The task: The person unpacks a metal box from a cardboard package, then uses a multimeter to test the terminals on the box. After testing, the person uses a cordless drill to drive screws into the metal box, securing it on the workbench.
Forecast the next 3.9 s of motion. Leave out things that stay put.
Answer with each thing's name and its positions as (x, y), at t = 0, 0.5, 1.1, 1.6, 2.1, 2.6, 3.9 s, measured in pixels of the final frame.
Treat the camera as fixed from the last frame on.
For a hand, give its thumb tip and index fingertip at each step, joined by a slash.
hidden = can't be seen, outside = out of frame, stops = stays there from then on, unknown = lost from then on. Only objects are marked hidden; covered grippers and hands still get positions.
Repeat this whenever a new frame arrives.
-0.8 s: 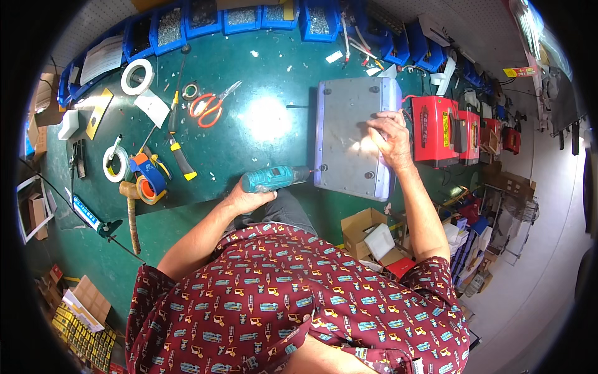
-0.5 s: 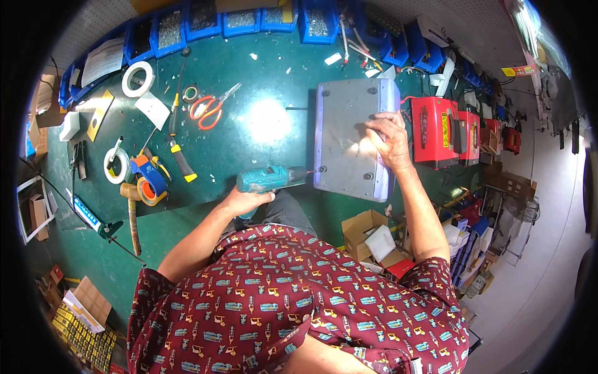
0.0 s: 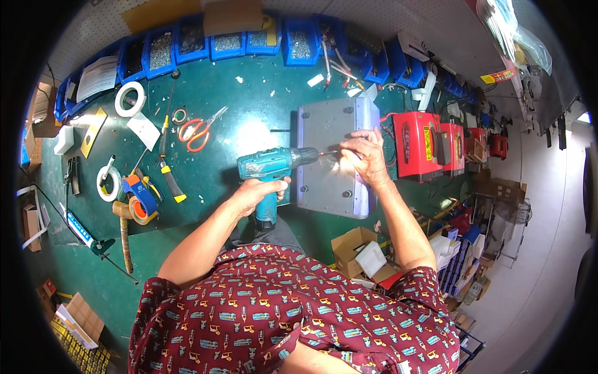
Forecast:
teal cordless drill: (268, 169) (270, 167) (249, 187) (251, 187) (252, 177) (244, 183) (181, 171)
left hand: (285, 185)/(287, 180) (289, 182)/(292, 180) (262, 203)/(263, 196) (265, 203)/(265, 195) (264, 194)/(262, 192) (257, 198)/(257, 194) (248, 142)/(249, 139)

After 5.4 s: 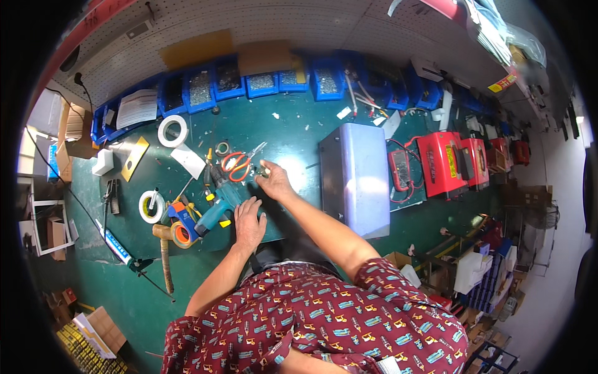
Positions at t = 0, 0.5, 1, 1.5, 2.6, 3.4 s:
lavender and gray metal box with handle: (355, 180) (348, 174) (293, 185) (317, 185) stops
left hand: (260, 216)/(256, 202) (314, 186)/(309, 181) (250, 183)/(265, 188) (274, 189)/(273, 199) (273, 194)/(284, 203) (269, 193)/(285, 198)
right hand: (255, 179)/(257, 166) (361, 172)/(380, 162) (329, 180)/(318, 183) (352, 180)/(347, 180) (354, 170)/(344, 183) (350, 170)/(337, 180)

